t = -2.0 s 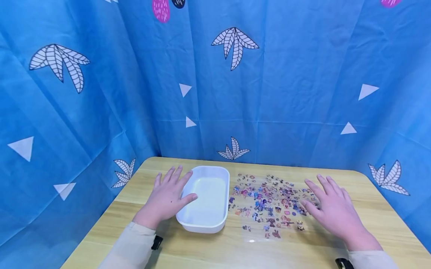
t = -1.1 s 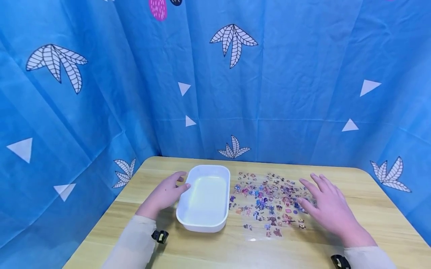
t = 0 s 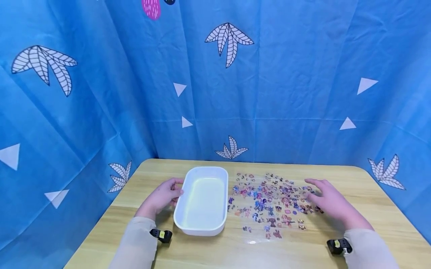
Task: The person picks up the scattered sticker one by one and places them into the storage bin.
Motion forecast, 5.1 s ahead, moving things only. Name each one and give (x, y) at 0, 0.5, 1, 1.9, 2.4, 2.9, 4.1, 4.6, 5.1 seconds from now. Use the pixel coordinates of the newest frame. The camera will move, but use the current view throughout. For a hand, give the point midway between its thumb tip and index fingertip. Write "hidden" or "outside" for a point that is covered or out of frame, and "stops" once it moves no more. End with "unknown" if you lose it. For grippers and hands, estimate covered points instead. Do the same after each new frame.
clear cartoon sticker sheet: (304, 202) (304, 202) (304, 202) (304, 202) (304, 202) (304, 200) (308, 199) (310, 195) (297, 191)
right hand: (303, 186) (312, 184) (310, 184) (309, 187) (310, 188) (313, 192) (315, 188) (317, 184) (306, 178)

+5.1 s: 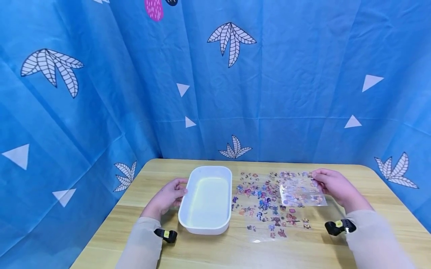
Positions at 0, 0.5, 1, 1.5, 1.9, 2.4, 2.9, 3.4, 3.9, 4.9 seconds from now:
clear cartoon sticker sheet: (302, 189) (278, 188) (252, 186) (232, 190) (225, 195) (225, 204) (211, 209) stops
right hand: (310, 177) (289, 176) (262, 173) (245, 178) (238, 184) (233, 189) (234, 189) (238, 187) (251, 181) (285, 182)

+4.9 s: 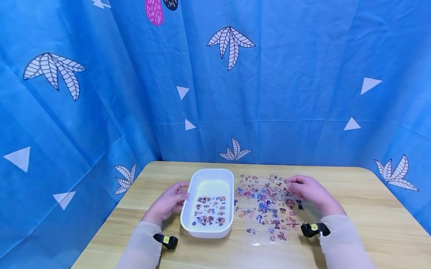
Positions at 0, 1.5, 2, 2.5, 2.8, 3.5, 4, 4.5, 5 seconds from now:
clear sticker sheet with pink figures: (288, 215) (290, 214) (285, 210) (292, 207) (292, 203) (278, 197) (265, 199) (256, 200) (241, 201)
right hand: (284, 184) (299, 205) (305, 204) (301, 195) (300, 189) (288, 184) (277, 185) (268, 188) (253, 188)

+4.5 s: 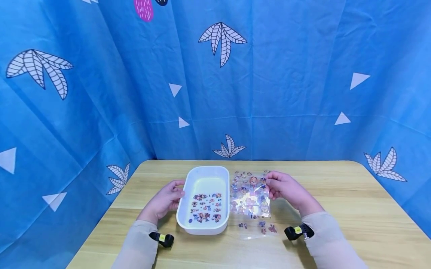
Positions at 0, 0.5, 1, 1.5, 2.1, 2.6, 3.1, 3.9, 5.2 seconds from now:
clear sticker sheet with pink figures: (251, 196) (236, 198) (224, 194) (213, 197) (211, 205) (207, 209) stops
right hand: (262, 184) (248, 184) (236, 181) (225, 183) (221, 187) (223, 186) (233, 181) (253, 174) (288, 175)

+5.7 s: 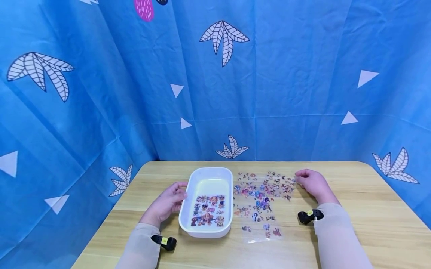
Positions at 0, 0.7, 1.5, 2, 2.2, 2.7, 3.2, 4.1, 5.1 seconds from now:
clear cartoon sticker sheet: (279, 186) (279, 186) (283, 189) (284, 192) (285, 188) (283, 181) (273, 176) (249, 183) (220, 195)
right hand: (293, 177) (292, 183) (293, 178) (297, 182) (296, 179) (295, 173) (283, 167) (260, 172) (235, 185)

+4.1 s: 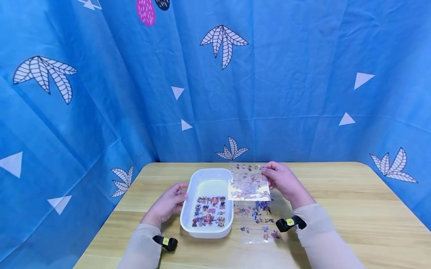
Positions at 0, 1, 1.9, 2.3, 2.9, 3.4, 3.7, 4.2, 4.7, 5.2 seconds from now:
clear cartoon sticker sheet: (249, 182) (221, 195) (216, 204) (216, 207) (215, 210) (211, 212) stops
right hand: (259, 172) (235, 185) (230, 194) (229, 196) (229, 197) (234, 194) (239, 190) (249, 183) (255, 181) (265, 178)

